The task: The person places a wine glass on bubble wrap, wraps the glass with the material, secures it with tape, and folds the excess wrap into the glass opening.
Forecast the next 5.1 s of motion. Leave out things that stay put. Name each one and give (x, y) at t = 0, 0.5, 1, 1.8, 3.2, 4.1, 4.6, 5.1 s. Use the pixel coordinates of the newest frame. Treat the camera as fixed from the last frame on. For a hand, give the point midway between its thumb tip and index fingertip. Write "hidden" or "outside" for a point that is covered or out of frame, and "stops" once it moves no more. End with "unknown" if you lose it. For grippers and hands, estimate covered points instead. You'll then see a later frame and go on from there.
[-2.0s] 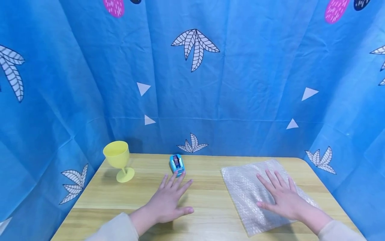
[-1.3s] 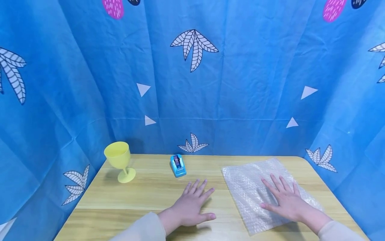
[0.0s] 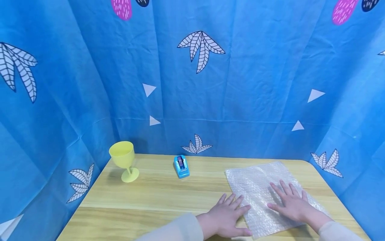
clear bubble wrap sheet: (269, 195) (269, 195) (268, 198) (262, 201) (249, 205) (239, 205) (234, 204) (229, 205)
left hand: (250, 220) (250, 229) (246, 229) (238, 224) (227, 221) (217, 220) (212, 221) (207, 220)
right hand: (268, 194) (268, 196) (270, 196) (270, 205) (261, 214) (251, 215) (246, 215) (243, 214)

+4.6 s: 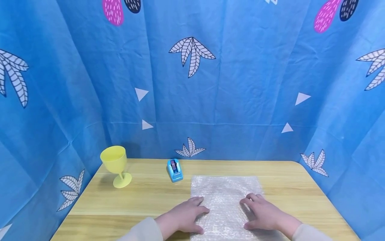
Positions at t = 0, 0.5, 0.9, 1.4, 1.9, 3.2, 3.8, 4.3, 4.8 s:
clear bubble wrap sheet: (227, 206) (222, 207) (219, 207) (216, 206) (213, 206) stops
left hand: (206, 223) (200, 223) (197, 222) (192, 221) (189, 221) (189, 226) (186, 220) (174, 197) (155, 173)
right hand: (239, 216) (236, 216) (235, 216) (231, 215) (230, 216) (234, 221) stops

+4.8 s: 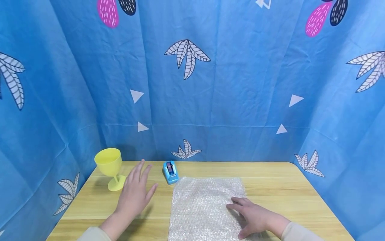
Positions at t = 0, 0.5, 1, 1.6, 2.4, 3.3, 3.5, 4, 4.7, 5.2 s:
yellow plastic wine glass: (111, 167) (111, 167) (111, 167) (111, 167) (113, 166) (119, 168) (119, 169) (125, 172) (132, 174) (136, 176)
left hand: (151, 176) (130, 164) (113, 161) (105, 160) (107, 161) (121, 169) (122, 172) (128, 180) (134, 182) (139, 184)

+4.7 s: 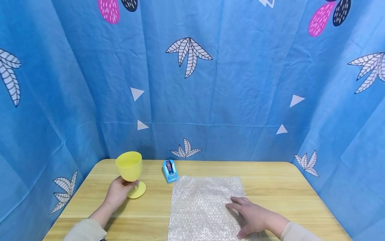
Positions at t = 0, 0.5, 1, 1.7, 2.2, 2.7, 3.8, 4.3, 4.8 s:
yellow plastic wine glass: (131, 173) (136, 174) (145, 178) (156, 181) (162, 183) (167, 185) (176, 192) (178, 195) (179, 198)
left hand: (133, 181) (138, 183) (148, 186) (158, 190) (164, 192) (169, 198) (176, 207) (177, 210) (178, 214)

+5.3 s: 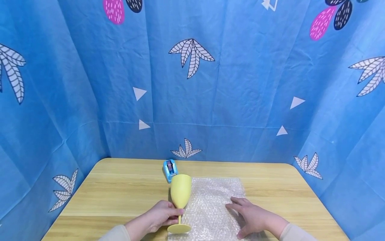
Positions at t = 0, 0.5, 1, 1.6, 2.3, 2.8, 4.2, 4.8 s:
left hand: (179, 214) (179, 216) (180, 216) (180, 216) (181, 216) (182, 216) (178, 210) (175, 193)
right hand: (229, 222) (229, 223) (229, 221) (221, 204) (199, 190) (190, 183) (187, 189) (187, 189)

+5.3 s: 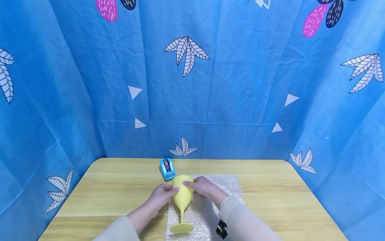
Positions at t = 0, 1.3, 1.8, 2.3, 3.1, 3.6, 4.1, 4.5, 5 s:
yellow plastic wine glass: (182, 199) (186, 199) (187, 199) (190, 199) (194, 198) (196, 198) stops
left hand: (172, 188) (179, 187) (182, 187) (185, 187) (182, 184) (184, 183) (188, 184) stops
right hand: (185, 187) (191, 186) (193, 186) (194, 187) (199, 185) stops

